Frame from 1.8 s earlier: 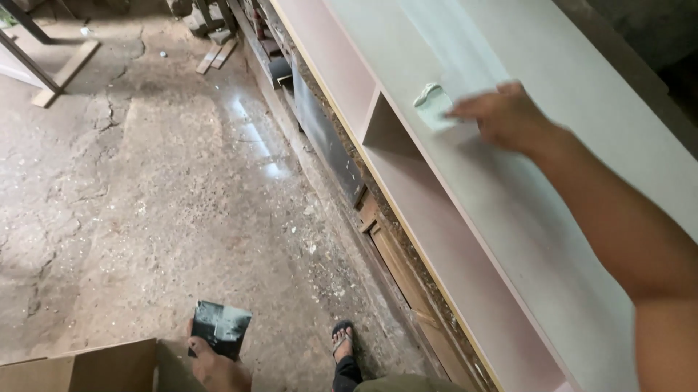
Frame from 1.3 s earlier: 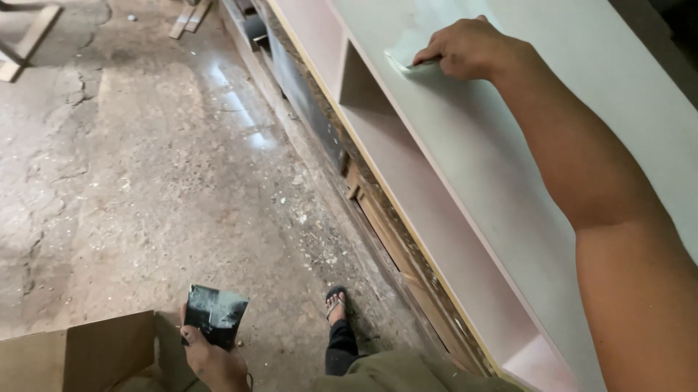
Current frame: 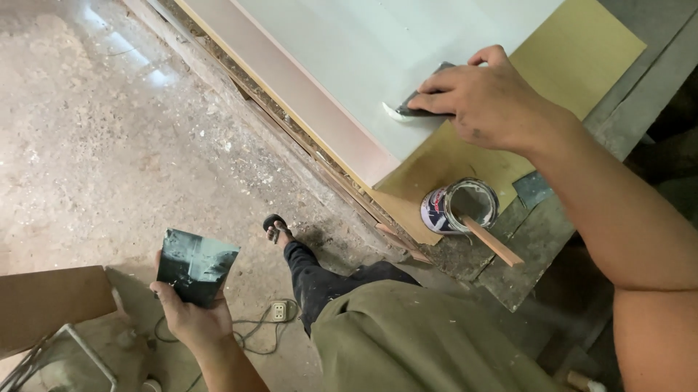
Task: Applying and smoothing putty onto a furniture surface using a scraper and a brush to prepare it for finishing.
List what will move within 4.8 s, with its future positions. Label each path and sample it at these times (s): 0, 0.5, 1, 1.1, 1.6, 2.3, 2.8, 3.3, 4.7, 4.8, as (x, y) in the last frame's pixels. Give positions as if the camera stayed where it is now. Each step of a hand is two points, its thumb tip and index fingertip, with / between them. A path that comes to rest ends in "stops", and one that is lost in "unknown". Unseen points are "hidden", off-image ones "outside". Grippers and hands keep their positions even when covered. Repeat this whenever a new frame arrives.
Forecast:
dark metal putty scraper: (420, 98) (432, 146) (343, 130) (316, 99) outside outside (351, 77) outside (435, 112) (455, 130)
dark metal putty scraper: (196, 268) (246, 245) (331, 116) (304, 94) outside (74, 175) (183, 188) (169, 142) (246, 243) (257, 258)
left hand: (153, 286)/(160, 252) (213, 255)/(222, 222) (297, 103)/(337, 98) (273, 76)/(314, 76) outside (15, 180)/(59, 168) (141, 189)/(167, 166) (125, 137)/(157, 117) (197, 248)/(227, 217) (206, 263)/(239, 227)
right hand: (461, 104)/(416, 106) (481, 159)/(432, 141) (367, 167)/(337, 137) (347, 140)/(306, 112) outside outside (392, 59)/(342, 79) outside (478, 100)/(434, 114) (496, 124)/(456, 133)

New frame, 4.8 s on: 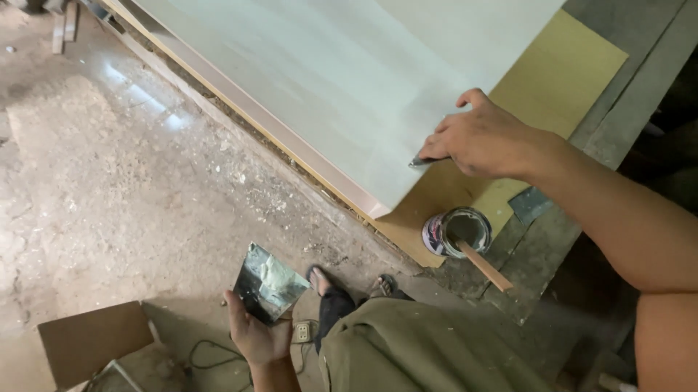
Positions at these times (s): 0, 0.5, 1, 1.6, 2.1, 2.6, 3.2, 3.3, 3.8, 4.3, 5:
dark metal putty scraper: (426, 160) (602, 254) (533, 328) (416, 313) (496, 277) (521, 288) (507, 233) (513, 219) (510, 232) (401, 316) (358, 282)
dark metal putty scraper: (268, 284) (370, 276) (463, 278) (403, 263) (412, 284) (505, 242) (515, 247) (490, 243) (513, 289) outside (374, 372)
left hand: (226, 293)/(252, 259) (343, 269)/(366, 252) (442, 271)/(445, 261) (377, 248)/(393, 244) (386, 271)/(409, 266) (507, 242)/(486, 223) (515, 255)/(510, 233) (489, 253)/(479, 229) (508, 326)/(517, 309) outside (386, 369)/(373, 370)
right hand: (460, 152)/(428, 162) (612, 263)/(621, 245) (539, 333)/(538, 311) (418, 315)/(414, 301) (500, 271)/(493, 255) (528, 291)/(517, 278) (509, 236)/(510, 212) (519, 218)/(520, 204) (529, 219)/(520, 212) (409, 312)/(396, 305) (386, 297)/(381, 292)

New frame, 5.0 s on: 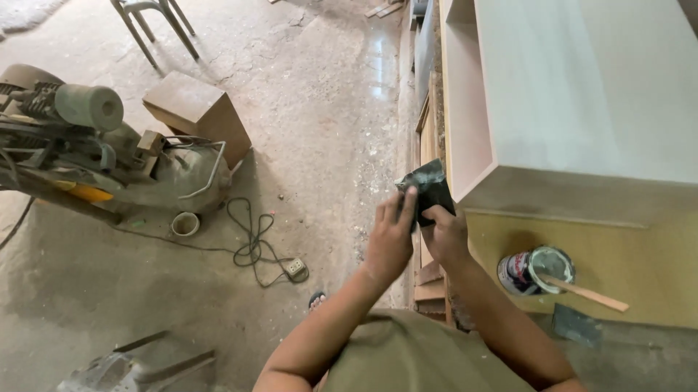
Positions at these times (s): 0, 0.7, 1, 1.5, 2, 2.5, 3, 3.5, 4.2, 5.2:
dark metal putty scraper: (430, 188) (299, 129) (314, 102) (238, 116) (263, 112) (268, 116) (277, 123) (313, 108) (327, 125) (294, 104)
dark metal putty scraper: (406, 205) (300, 138) (248, 111) (231, 92) (250, 105) (257, 121) (268, 129) (256, 132) (267, 142) (266, 154)
left hand: (406, 220)/(414, 193) (298, 132)/(300, 137) (229, 111)/(235, 111) (216, 97)/(216, 95) (241, 109)/(246, 102) (247, 121)/(251, 117) (262, 132)/(266, 125) (239, 131)/(238, 123) (236, 109)/(266, 127) (300, 138)/(306, 177)
right hand: (431, 217)/(433, 210) (301, 142)/(295, 128) (313, 109)/(317, 98) (252, 129)/(239, 117) (272, 127)/(260, 112) (274, 122)/(263, 105) (283, 128)/(272, 113) (315, 116)/(313, 101) (326, 118)/(329, 111) (293, 126)/(284, 116)

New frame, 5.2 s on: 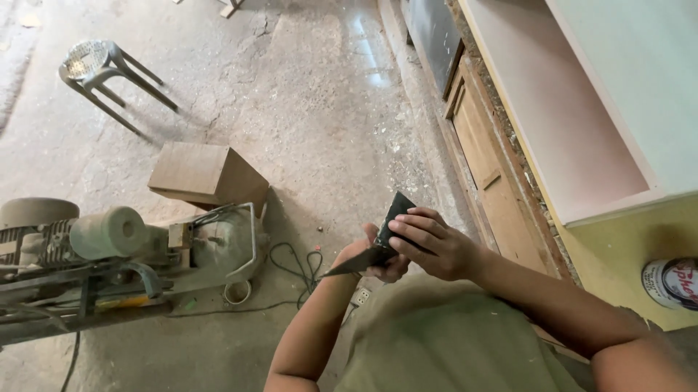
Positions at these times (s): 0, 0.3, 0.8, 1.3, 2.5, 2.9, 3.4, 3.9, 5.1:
dark metal putty scraper: (396, 220) (427, 164) (400, 188) (420, 184) (442, 197) (456, 211) (452, 203) (397, 196) (421, 185)
dark metal putty scraper: (354, 262) (374, 235) (391, 209) (397, 194) (431, 187) (439, 203) (391, 196) (332, 216) (405, 190)
left hand: (389, 232)/(410, 274) (356, 202)/(382, 211) (399, 226)/(399, 216) (402, 210)/(398, 187) (436, 216)/(437, 186) (442, 223)/(445, 198) (385, 189)/(380, 198) (322, 214)/(323, 227) (412, 198)/(414, 173)
right hand: (407, 253)/(388, 241) (430, 177)/(432, 161) (396, 200)/(390, 188) (421, 185)/(421, 173) (432, 198)/(422, 193) (449, 211)/(437, 202) (453, 215)/(447, 203) (397, 186)/(401, 189) (420, 208)/(414, 189)

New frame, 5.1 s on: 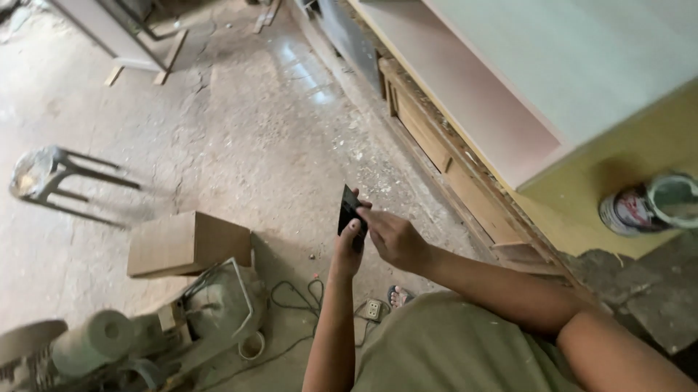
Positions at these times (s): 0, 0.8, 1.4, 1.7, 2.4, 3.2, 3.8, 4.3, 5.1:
dark metal putty scraper: (359, 207) (564, 244) outside outside outside stops
dark metal putty scraper: (349, 215) (547, 265) (645, 286) outside outside stops
left hand: (358, 220)/(357, 193) (573, 272)/(568, 262) (660, 298)/(659, 301) outside outside outside outside outside unknown
right hand: (368, 227)/(357, 211) (573, 257)/(574, 237) outside (697, 374)/outside outside outside outside outside outside

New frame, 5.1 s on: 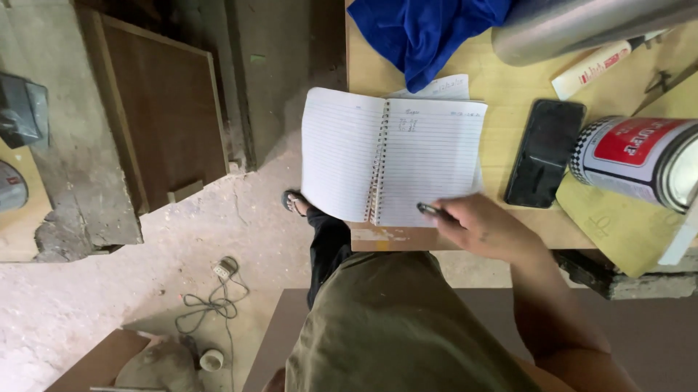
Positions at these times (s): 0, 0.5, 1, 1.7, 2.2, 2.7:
black pen: (436, 212) (464, 214) (459, 213) (463, 215) (562, 199) (554, 172)
white spiral notebook: (414, 161) (414, 161) (414, 161) (414, 161) (415, 163) (430, 177)
right hand: (435, 222)/(434, 224) (461, 236)/(450, 250) (453, 235)/(444, 246) (445, 228)/(435, 231) (512, 184)/(579, 178) (501, 167)/(586, 147)

